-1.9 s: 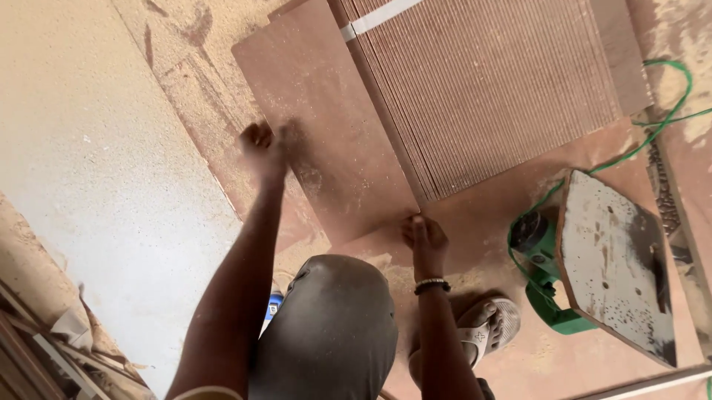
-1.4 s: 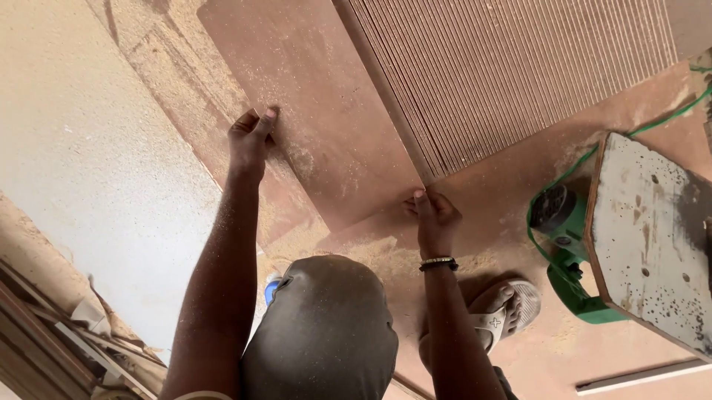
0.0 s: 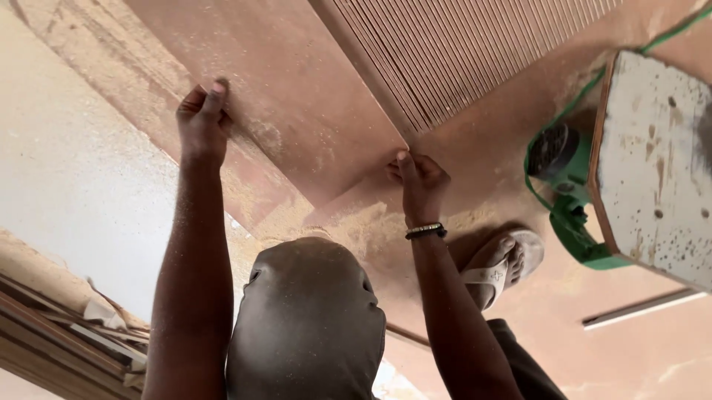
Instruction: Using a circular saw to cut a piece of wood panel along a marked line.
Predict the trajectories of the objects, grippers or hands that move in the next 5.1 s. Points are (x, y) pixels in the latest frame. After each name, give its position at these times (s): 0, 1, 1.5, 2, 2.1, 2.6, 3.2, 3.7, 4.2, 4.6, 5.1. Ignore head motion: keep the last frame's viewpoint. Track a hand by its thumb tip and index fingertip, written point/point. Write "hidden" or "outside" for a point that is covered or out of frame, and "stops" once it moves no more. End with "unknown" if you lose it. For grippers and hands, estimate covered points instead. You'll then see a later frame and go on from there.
green circular saw with wooden base plate: (629, 167) (629, 167) (629, 167) (629, 167) (629, 167) (629, 167) (663, 133) (655, 19) (502, 148) (489, 129) (464, 94)
smooth brown rectangular guide board: (284, 72) (286, 66) (289, 68) (287, 66) (286, 63) (280, 48) (246, 32) (253, 39) (256, 38) (243, 26) (252, 46)
left hand: (222, 84)/(224, 85) (221, 87)/(223, 86) (222, 86)/(224, 85) (222, 82)/(224, 81) (218, 86)/(221, 86) (348, 80)/outside (337, 62)/outside (344, 72)/outside (344, 76)/outside (343, 75)/outside (294, 26)/outside
right hand: (404, 154)/(399, 155) (406, 150)/(402, 151) (406, 151)/(402, 151) (405, 150)/(401, 150) (404, 148)/(399, 149) (410, 149)/(406, 152) (656, 182)/(635, 166) outside/(693, 54) (539, 206)/(503, 205) (525, 191)/(496, 193) (494, 153)/(469, 162)

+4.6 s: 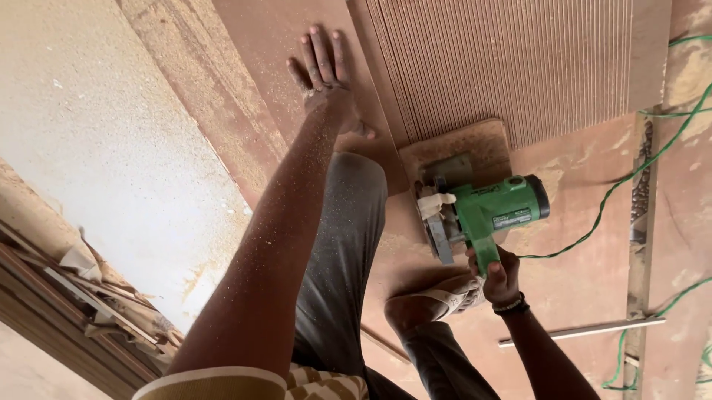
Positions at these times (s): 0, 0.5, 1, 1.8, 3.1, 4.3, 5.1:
green circular saw with wooden base plate: (473, 202) (461, 175) (436, 127) outside (587, 164) (582, 246) (582, 246)
smooth brown rectangular guide board: (306, 78) (303, 90) (301, 105) (302, 104) (303, 98) (314, 90) (305, 85)
left hand: (375, 135)/(333, 35) (342, 84)/(323, 48) (339, 91)/(323, 54) (369, 151)/(328, 55) (368, 139)/(324, 41) (338, 104)/(277, 37) (266, 103)/(266, 99)
right hand: (498, 261)/(471, 253) (485, 233)/(458, 228) (465, 180)/(439, 179) (432, 39)/(407, 60) (634, 193)/(625, 198) (419, 196)/(412, 197) (408, 185)/(397, 188)

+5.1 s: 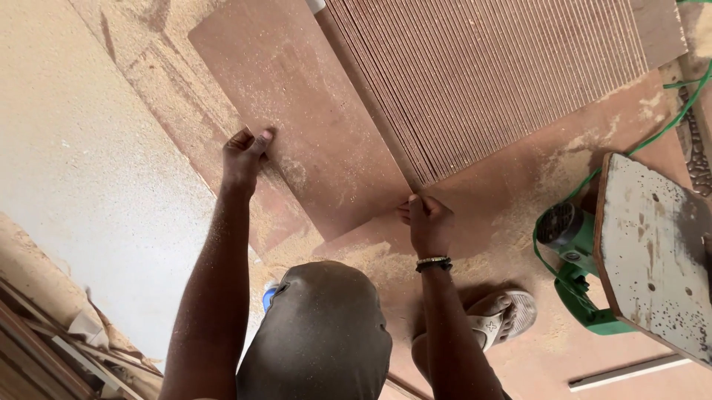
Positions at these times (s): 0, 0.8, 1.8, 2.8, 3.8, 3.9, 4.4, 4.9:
smooth brown rectangular guide board: (300, 111) (303, 111) (327, 107) (328, 109) (324, 117) (323, 118) (325, 110) (323, 111)
left hand: (269, 133)/(270, 130) (273, 134)/(273, 131) (276, 126)/(275, 127) (278, 128)/(276, 129) (284, 129)/(282, 128) (281, 128)/(279, 130) stops
right hand: (414, 197)/(404, 202) (415, 199)/(404, 204) (417, 199)/(420, 193) stops

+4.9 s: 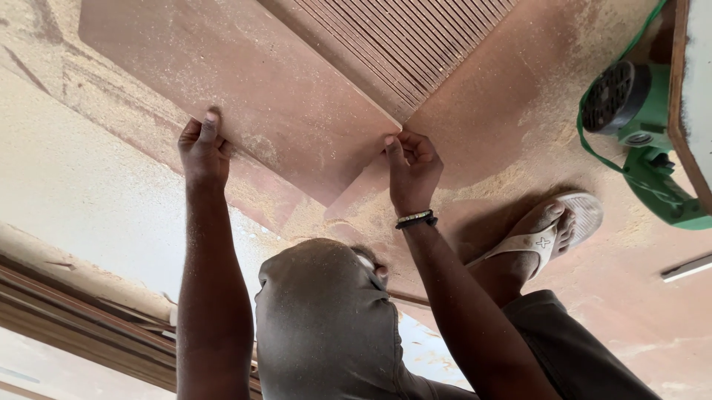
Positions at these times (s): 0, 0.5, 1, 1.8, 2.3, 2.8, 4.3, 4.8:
green circular saw with wooden base plate: (662, 117) (662, 117) (662, 117) outside (508, 18) (416, 124) (227, 16) outside
smooth brown rectangular guide board: (249, 76) (251, 77) (247, 71) (220, 58) (218, 59) (210, 52) (249, 82) (244, 88)
left hand: (212, 113)/(217, 113) (215, 107)/(218, 109) (316, 98)/outside (319, 85)/outside (312, 92)/outside (316, 89)/outside (288, 111)/(257, 23) (314, 128)/(248, 29)
right hand: (391, 139)/(394, 135) (392, 139)/(395, 137) (393, 135)/(396, 141) outside outside/(628, 73) (528, 190)/(502, 189) (412, 64)/(408, 88) outside/(318, 1)

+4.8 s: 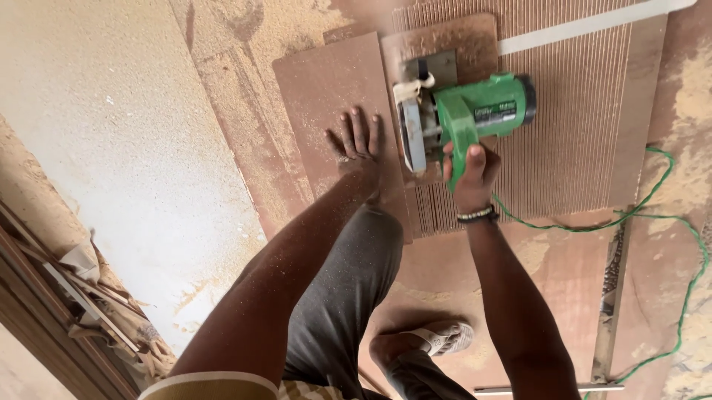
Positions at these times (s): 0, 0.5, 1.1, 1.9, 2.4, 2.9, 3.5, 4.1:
green circular saw with wooden base plate: (454, 106) (445, 41) (502, 34) (568, 324) (589, 332) stops
smooth brown rectangular guide board: (339, 139) (335, 138) (337, 133) (349, 138) (359, 143) stops
left hand: (366, 192)/(374, 114) (363, 183)/(371, 109) (375, 194)/(369, 105) (391, 188)/(377, 94) (347, 161)/(302, 128) (330, 164)/(305, 151) (329, 164)/(327, 159) (321, 165)/(324, 158)
right hand: (479, 147)/(447, 152) (476, 58)/(442, 74) (548, 28)/(530, 20) (536, 330)/(528, 320) (508, 307)/(506, 311) (421, 238)/(416, 240) stops

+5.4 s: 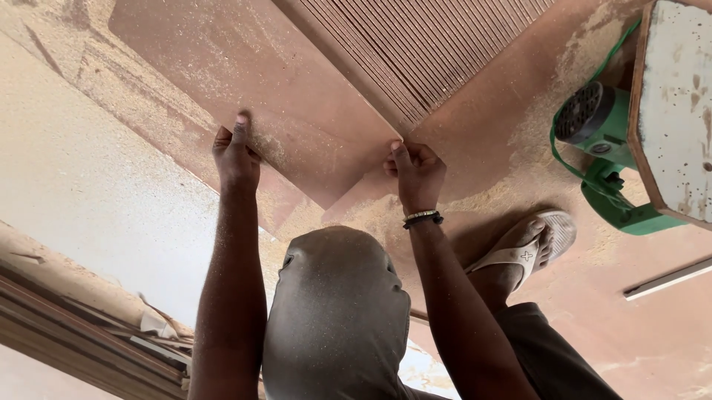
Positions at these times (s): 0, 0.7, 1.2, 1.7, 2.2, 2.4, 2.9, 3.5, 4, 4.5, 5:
green circular saw with wooden base plate: (645, 128) (645, 128) (645, 128) (645, 128) (666, 131) outside (478, 56) (421, 118) (396, 96) (362, 76) (296, 9)
smooth brown rectangular guide board: (267, 83) (267, 82) (267, 86) (258, 73) (248, 62) (242, 64) (247, 66) (245, 57) (242, 47) (266, 77) (269, 82)
left hand: (242, 116)/(245, 123) (244, 117)/(247, 115) (323, 95)/outside (333, 98)/outside (338, 97)/outside (335, 94)/outside (342, 89)/outside (341, 91)/outside (342, 88)/outside (290, 40)/(277, 7) (303, 82)/(293, 14)
right hand: (398, 141)/(394, 143) (395, 142)/(393, 148) (395, 140)/(394, 146) (420, 146)/(416, 146) (637, 180)/(621, 169) outside (675, 88)/(593, 105) (533, 184)/(505, 190) (516, 165)/(491, 176) (497, 146)/(473, 158) (455, 80)/(437, 106)

